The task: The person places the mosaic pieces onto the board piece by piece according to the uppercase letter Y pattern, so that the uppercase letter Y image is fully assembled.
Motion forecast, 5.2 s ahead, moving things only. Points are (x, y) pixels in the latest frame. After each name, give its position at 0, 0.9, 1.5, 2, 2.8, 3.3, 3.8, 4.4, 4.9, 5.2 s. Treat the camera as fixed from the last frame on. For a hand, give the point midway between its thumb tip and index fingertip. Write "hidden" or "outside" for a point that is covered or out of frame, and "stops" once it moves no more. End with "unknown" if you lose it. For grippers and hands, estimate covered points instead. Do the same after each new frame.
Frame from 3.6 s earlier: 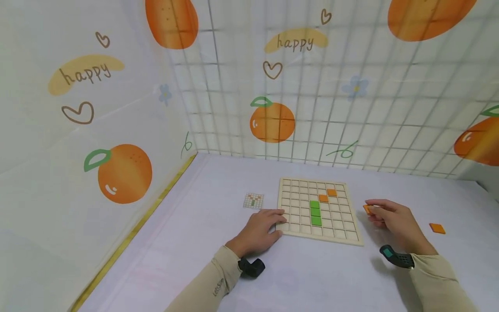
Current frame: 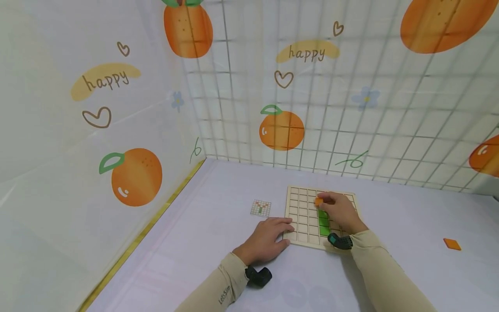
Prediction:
right hand: (317, 200) (315, 201) (314, 202) (314, 202) (313, 203) (313, 203) (313, 202) (320, 195) (327, 196) (341, 200)

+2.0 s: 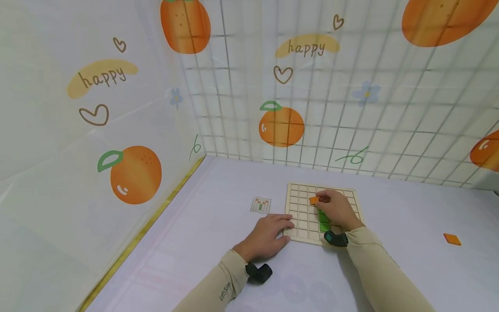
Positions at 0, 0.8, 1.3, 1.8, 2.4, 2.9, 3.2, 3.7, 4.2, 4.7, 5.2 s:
right hand: (314, 199) (313, 200) (313, 200) (313, 199) (320, 192) (327, 193) (341, 197) (376, 203) (408, 212) (454, 221) (464, 235)

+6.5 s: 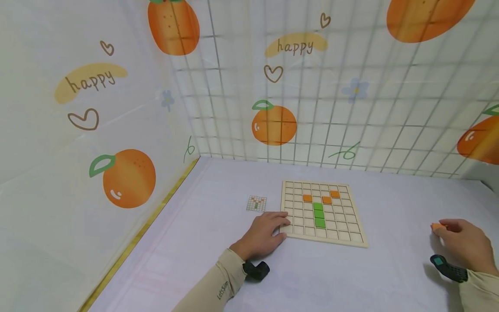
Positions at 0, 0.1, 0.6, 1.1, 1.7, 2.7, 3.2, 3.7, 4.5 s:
orange square mosaic tile: (437, 227) (437, 226) (425, 218) (413, 213) (397, 213) (370, 214) (360, 214) (347, 213) (322, 197)
right hand: (439, 228) (439, 226) (428, 212) (413, 209) (396, 209) (365, 211) (356, 213) (342, 211) (320, 195)

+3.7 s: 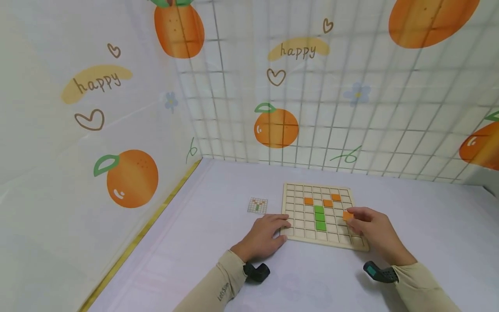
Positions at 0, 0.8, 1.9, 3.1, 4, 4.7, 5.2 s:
orange square mosaic tile: (348, 216) (323, 200) (307, 190) (301, 192) stops
right hand: (343, 214) (321, 197) (306, 188) (301, 190) (299, 192) (299, 192) (306, 186)

